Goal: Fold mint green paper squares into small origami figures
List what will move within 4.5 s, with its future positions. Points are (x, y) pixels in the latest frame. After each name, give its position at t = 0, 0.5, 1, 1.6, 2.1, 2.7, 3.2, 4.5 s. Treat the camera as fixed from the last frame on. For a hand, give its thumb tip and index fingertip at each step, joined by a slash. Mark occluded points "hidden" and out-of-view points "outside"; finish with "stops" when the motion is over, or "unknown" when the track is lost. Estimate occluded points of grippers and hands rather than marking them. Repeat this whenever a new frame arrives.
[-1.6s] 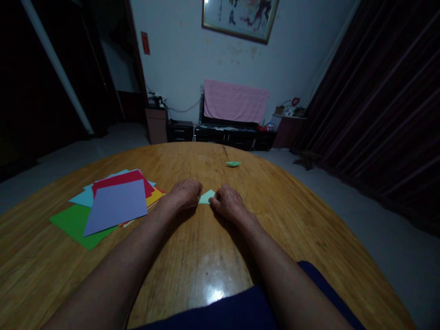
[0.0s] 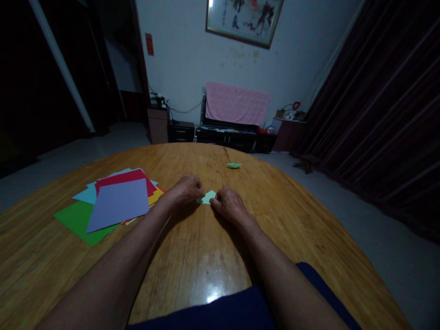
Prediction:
mint green folded paper triangle: (208, 197) (214, 197) (216, 198) (218, 199) (218, 199) (218, 199) (215, 195) (214, 198)
left hand: (200, 197)/(200, 199) (208, 201)/(208, 203) (210, 201)/(208, 203) (212, 200)/(209, 201) (213, 200)/(210, 202) (215, 201)/(210, 201) (214, 201)/(210, 201) (204, 200)/(205, 203)
right hand: (213, 199)/(216, 202) (223, 201)/(224, 208) (230, 204)/(231, 210) (231, 201)/(232, 208) (232, 203)/(231, 208) (231, 204)/(230, 207) (222, 203)/(221, 205) (224, 208)/(221, 213)

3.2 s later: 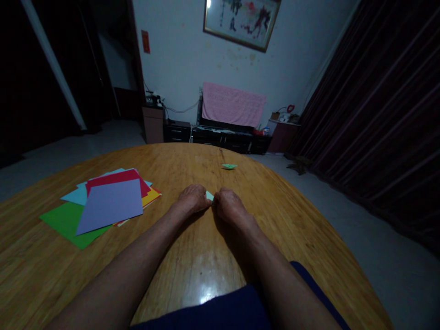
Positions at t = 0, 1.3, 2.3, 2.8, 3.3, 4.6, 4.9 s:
mint green folded paper triangle: (210, 196) (209, 199) (207, 196) (210, 192) (217, 191) (218, 197) (218, 200)
left hand: (209, 202)/(205, 202) (199, 201)/(200, 203) (196, 203)/(202, 197) (197, 185)/(203, 185) (207, 186)/(213, 182) (211, 183)/(212, 186) (211, 184)/(211, 188)
right hand: (217, 204)/(216, 205) (219, 209)/(215, 214) (215, 206)/(214, 199) (218, 179)/(215, 188) (216, 186)/(218, 189) stops

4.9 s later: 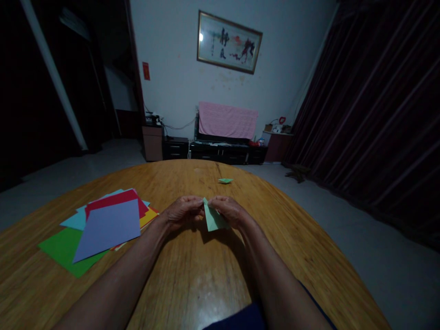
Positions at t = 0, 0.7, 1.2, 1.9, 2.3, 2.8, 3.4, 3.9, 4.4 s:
mint green folded paper triangle: (213, 217) (213, 218) (207, 219) (207, 222) (208, 223) (206, 224) (210, 221) (209, 221) (208, 226)

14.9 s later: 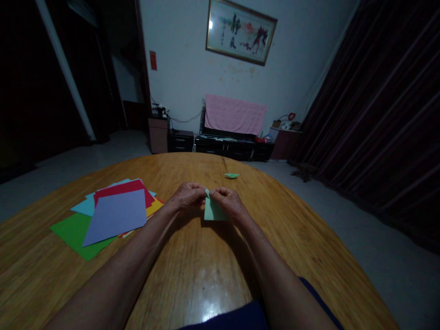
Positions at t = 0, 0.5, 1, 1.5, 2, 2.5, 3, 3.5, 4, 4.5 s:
mint green folded paper triangle: (212, 209) (214, 212) (213, 212) (215, 211) (215, 210) (213, 212) (214, 210) (213, 211) (211, 211) (203, 230)
left hand: (209, 194)/(207, 194) (209, 195)/(208, 196) (209, 194)/(206, 197) (209, 193)/(208, 191) (211, 193)/(212, 194) (209, 192)/(205, 197) (209, 192)/(203, 198) (208, 195)/(204, 200) (206, 192)/(202, 197) (202, 207)/(196, 213)
right hand: (211, 192)/(212, 198) (211, 194)/(213, 200) (210, 193)/(212, 200) (213, 193)/(215, 198) (215, 191)/(216, 196) (208, 193)/(211, 199) (208, 194)/(211, 199) (211, 197)/(213, 206) (208, 195)/(212, 204) (204, 219)/(207, 226)

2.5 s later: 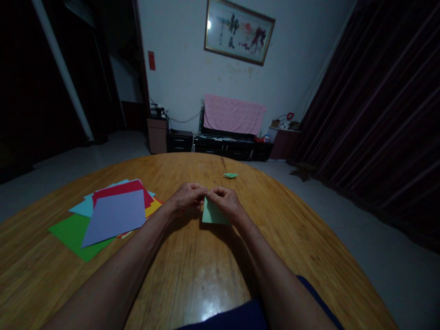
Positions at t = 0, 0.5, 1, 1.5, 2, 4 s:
mint green folded paper triangle: (212, 212) (213, 210) (212, 211) (210, 211) (202, 230) (203, 214)
left hand: (208, 192)/(204, 197) (208, 192)/(202, 198) (207, 195)/(204, 199) (205, 192)/(201, 197) (201, 207)/(195, 213) unknown
right hand: (207, 192)/(210, 199) (207, 194)/(210, 199) (210, 197)/(212, 206) (207, 195)/(211, 204) (203, 219)/(206, 226) (204, 208)/(199, 207)

